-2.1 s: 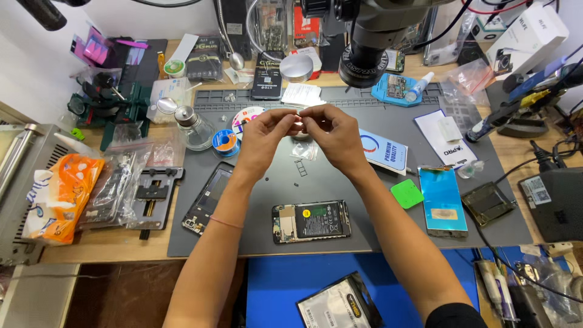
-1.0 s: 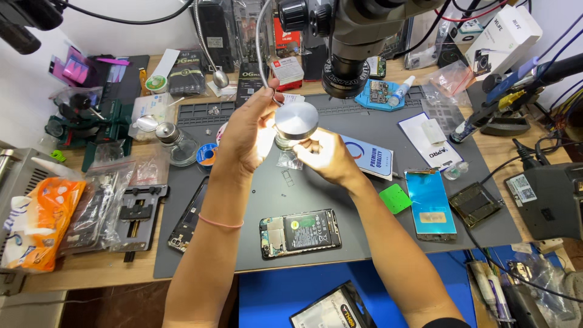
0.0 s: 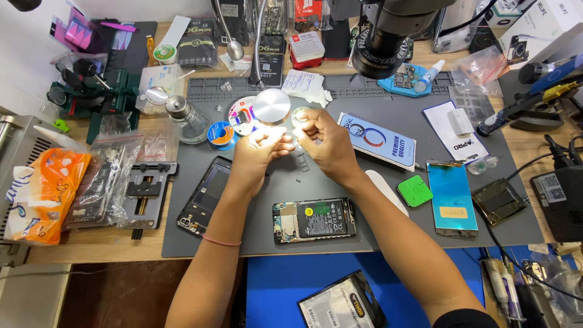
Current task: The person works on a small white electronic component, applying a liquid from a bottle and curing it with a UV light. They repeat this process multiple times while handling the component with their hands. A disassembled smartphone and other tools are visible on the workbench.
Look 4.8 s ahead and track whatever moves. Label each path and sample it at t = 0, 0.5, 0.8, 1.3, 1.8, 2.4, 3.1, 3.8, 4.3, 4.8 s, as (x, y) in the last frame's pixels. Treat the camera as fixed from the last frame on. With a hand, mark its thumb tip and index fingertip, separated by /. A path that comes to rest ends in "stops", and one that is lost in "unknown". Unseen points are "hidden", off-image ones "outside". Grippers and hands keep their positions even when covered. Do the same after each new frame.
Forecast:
small white component: (292, 133) (282, 135) (284, 135) (285, 134) (284, 133) (284, 133) (287, 133) (287, 135) (281, 137) (279, 141)
right hand: (301, 133)/(302, 119) (289, 137)/(288, 130) (292, 135)/(291, 130) (294, 133)/(292, 129) (295, 133)/(293, 130) (292, 136)/(292, 131) (294, 135)/(295, 130) (293, 136)/(294, 137) (287, 142)/(287, 136) (284, 146)/(287, 142)

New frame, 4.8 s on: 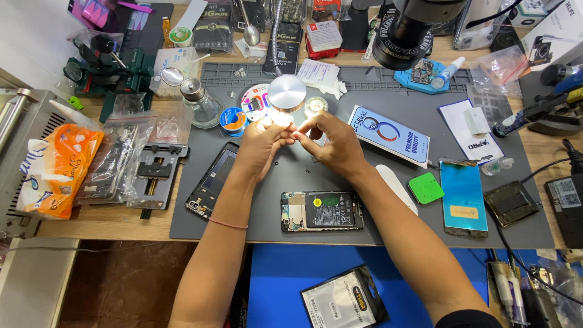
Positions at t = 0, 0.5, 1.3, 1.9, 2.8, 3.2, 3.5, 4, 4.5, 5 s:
left hand: (290, 120)/(293, 125) (287, 142)/(286, 143) (302, 132)/(304, 127) (296, 126)/(298, 127) (299, 129)/(301, 128) (301, 127)/(303, 126) (304, 130)/(304, 126) (296, 130)/(297, 126) (292, 142)/(292, 142) (291, 143)/(291, 144)
right hand: (297, 135)/(301, 131) (306, 170)/(308, 168) (310, 133)/(307, 127) (307, 128)/(306, 121) (303, 132)/(304, 128) (303, 131)/(306, 129) (305, 130)/(307, 131) (303, 132)/(302, 130) (295, 141)/(298, 140) (295, 141)/(296, 142)

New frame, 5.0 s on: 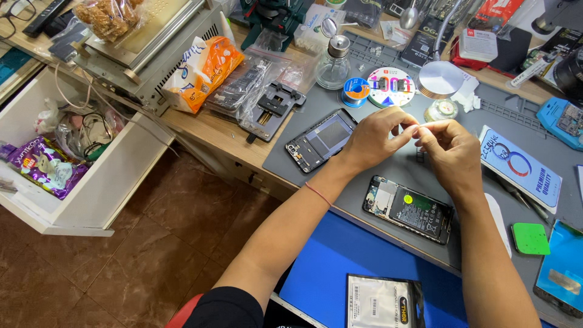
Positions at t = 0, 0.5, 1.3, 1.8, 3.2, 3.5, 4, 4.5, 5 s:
right hand: (420, 130)/(418, 133) (422, 131)/(420, 134) (422, 128)/(424, 124) (422, 130)/(423, 127) (425, 128)/(424, 128) (426, 126)/(424, 125) (420, 131)/(423, 129) (419, 133)/(422, 130) (430, 133)/(432, 131)

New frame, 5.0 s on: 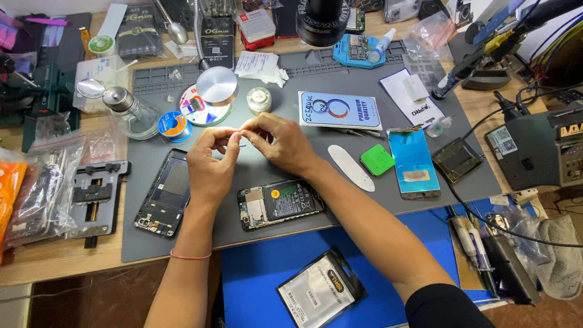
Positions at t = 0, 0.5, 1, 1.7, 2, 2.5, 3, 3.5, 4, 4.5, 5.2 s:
black phone back cover: (166, 193) (166, 193) (166, 193) (166, 193) (166, 193) (166, 193) (161, 181) (150, 193) stops
left hand: (238, 135)/(236, 132) (236, 136)/(235, 134) (214, 134)/(218, 124) (227, 163)/(222, 167) (230, 149)/(225, 149) (209, 147)/(204, 134) (182, 184)/(144, 167) (228, 121)/(237, 117) (240, 128)/(244, 126) (236, 128)/(240, 128) (236, 128)/(240, 128)
right hand: (245, 133)/(244, 131) (243, 138)/(244, 135) (244, 132)/(244, 132) (251, 129)/(252, 130) (254, 125)/(256, 127) (254, 126)/(255, 128) (252, 129)/(254, 131) (250, 130)/(251, 129) (245, 128)/(247, 128) stops

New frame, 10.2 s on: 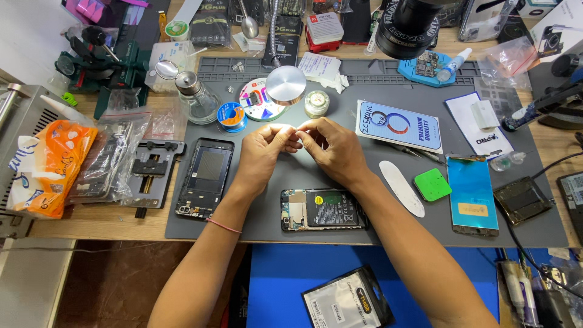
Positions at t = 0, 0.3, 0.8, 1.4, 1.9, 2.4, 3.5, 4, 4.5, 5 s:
black glue bottle: (517, 118) (517, 118) (517, 118) (517, 118) outside (360, 186) (419, 157) (432, 151) (406, 150) (360, 131)
black bottle cap: hidden hidden hidden hidden hidden (346, 160) hidden (379, 156) (379, 156) hidden
left hand: (289, 127)/(295, 130) (294, 129)/(296, 130) (294, 131)/(290, 135) (301, 137)/(297, 134) (307, 160)/(305, 160) (335, 173)/(355, 147) (365, 160)/(357, 156) (298, 149)/(299, 151) (311, 157)/(306, 159) (296, 122)/(300, 121)
right hand: (301, 133)/(302, 131) (301, 135)/(301, 131) (331, 139)/(331, 134) (545, 123)/outside outside (359, 191)/(342, 190) (407, 170)/(411, 154) (425, 161)/(430, 142) (392, 164)/(400, 144) (350, 132)/(355, 125)

